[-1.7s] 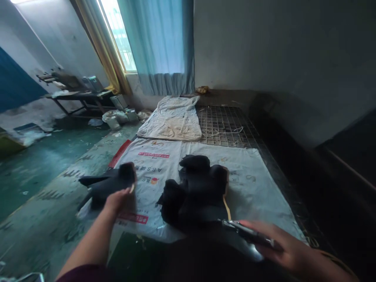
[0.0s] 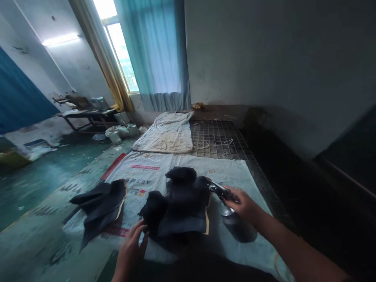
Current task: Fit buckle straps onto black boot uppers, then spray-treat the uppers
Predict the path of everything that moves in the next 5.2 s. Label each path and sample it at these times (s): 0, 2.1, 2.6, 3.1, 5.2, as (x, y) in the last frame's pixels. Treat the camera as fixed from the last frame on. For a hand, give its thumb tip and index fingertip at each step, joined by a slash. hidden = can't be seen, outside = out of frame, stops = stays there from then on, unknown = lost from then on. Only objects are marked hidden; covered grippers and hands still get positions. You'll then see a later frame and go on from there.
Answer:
metal spray gun: (229, 205) (245, 233) (239, 231) (234, 229) hidden
black boot upper: (185, 202) (189, 206) (155, 185) (121, 164) (103, 197)
left hand: (146, 233)/(147, 228) (195, 200)/(194, 203) unknown
right hand: (225, 200)/(216, 189) (248, 236)/(241, 218) unknown

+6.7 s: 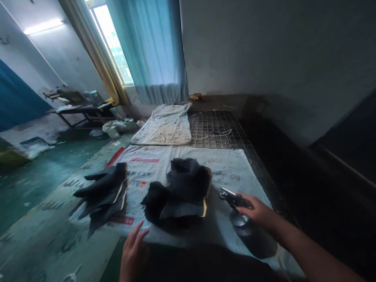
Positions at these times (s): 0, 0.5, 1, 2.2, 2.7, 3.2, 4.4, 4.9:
metal spray gun: (241, 213) (235, 226) (211, 225) (219, 225) (196, 223) (224, 203) (205, 193) (215, 209)
black boot upper: (187, 188) (187, 188) (187, 188) (187, 188) (187, 188) (187, 188) (181, 187) (128, 154)
left hand: (141, 243)/(148, 233) (138, 251)/(146, 240) (130, 273)/(138, 257) (182, 251)/(188, 245) (171, 275)/(179, 261) unknown
right hand: (236, 208)/(226, 195) (236, 227)/(222, 211) (214, 230)/(197, 218) (221, 229)/(205, 218) (199, 229)/(181, 222) (221, 203)/(210, 191) (208, 194)/(201, 180) unknown

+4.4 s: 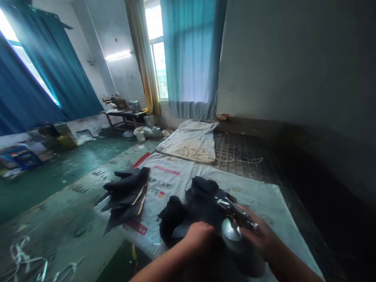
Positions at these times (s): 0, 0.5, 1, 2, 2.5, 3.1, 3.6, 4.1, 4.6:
metal spray gun: (235, 224) (247, 250) (262, 281) outside (269, 250) (248, 217) (230, 210) (252, 218) (259, 237)
black boot upper: (206, 207) (160, 158) (131, 175) (134, 186) stops
black boot upper: hidden (207, 214) (207, 214) (207, 214) (207, 214) (207, 214) (204, 213) (211, 208) (210, 206)
left hand: (213, 237)/(214, 239) (144, 140)/(144, 139) (135, 195)/(137, 193) (125, 230)/(125, 219) (166, 220)/(167, 209) (184, 237)/(189, 226) (219, 253)/(219, 247) (207, 210)/(209, 211) unknown

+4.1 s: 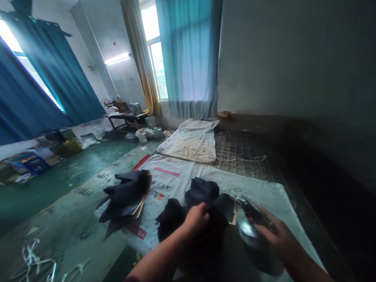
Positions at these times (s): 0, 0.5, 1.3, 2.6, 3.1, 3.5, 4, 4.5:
metal spray gun: (251, 222) (260, 242) (252, 263) hidden hidden hidden outside outside
black boot upper: (210, 211) (209, 210) (206, 207) (132, 148) (126, 186) (127, 191) stops
black boot upper: hidden hidden hidden (204, 219) (204, 219) (207, 218) (210, 156) (207, 212)
right hand: (256, 222)/(248, 205) (264, 246)/(255, 226) (259, 274)/(243, 240) unknown

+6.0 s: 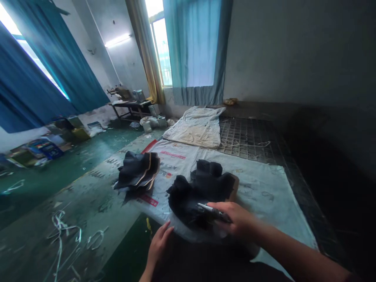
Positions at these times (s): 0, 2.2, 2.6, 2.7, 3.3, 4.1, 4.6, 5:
metal spray gun: (219, 218) (257, 215) (246, 229) (240, 228) (248, 231) (267, 210) (243, 184) (227, 180)
black boot upper: (209, 188) (153, 133) (136, 156) (136, 164) (136, 166) (142, 165) (143, 161) (143, 161)
left hand: (165, 235)/(173, 228) (144, 122)/(143, 121) (137, 175)/(140, 173) (139, 188)/(143, 185) (138, 192)/(140, 186) (145, 192)/(146, 186) (146, 200)/(149, 193) (184, 205)/(192, 201)
right hand: (218, 223)/(205, 209) (262, 217)/(257, 207) (245, 230)/(239, 213) (239, 231)/(230, 212) (248, 231)/(236, 211) (262, 204)/(255, 191) (238, 180)/(234, 170) (225, 179)/(219, 168)

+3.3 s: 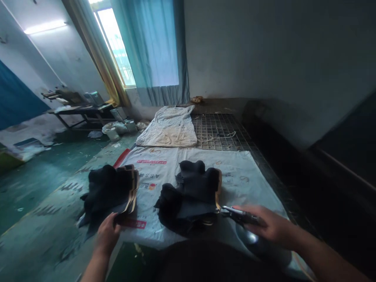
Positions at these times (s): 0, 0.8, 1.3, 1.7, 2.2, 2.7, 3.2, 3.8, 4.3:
metal spray gun: (246, 225) (252, 197) (228, 179) (214, 179) (233, 191) (244, 202) (239, 211) (220, 222) (256, 220)
black boot upper: (109, 193) (117, 191) (118, 187) (118, 187) (118, 187) (118, 187) (118, 187) hidden hidden
black boot upper: (195, 193) (195, 193) (195, 193) (195, 193) (197, 189) (199, 188) (122, 143) (110, 192) (110, 191)
left hand: (116, 222)/(118, 214) (126, 219)/(126, 211) (130, 229)/(132, 219) (177, 218)/(185, 211) (214, 204)/(214, 201) (184, 167)/(182, 168) (106, 123)/(101, 126) (126, 210)/(132, 205) (131, 203)/(133, 199)
right hand: (245, 226)/(230, 208) (248, 193)/(239, 182) (224, 176)/(217, 167) (213, 178)/(205, 169) (235, 193)/(227, 181) (246, 205)/(238, 191) (242, 216)/(231, 201) (228, 230)/(209, 219) (259, 223)/(242, 209)

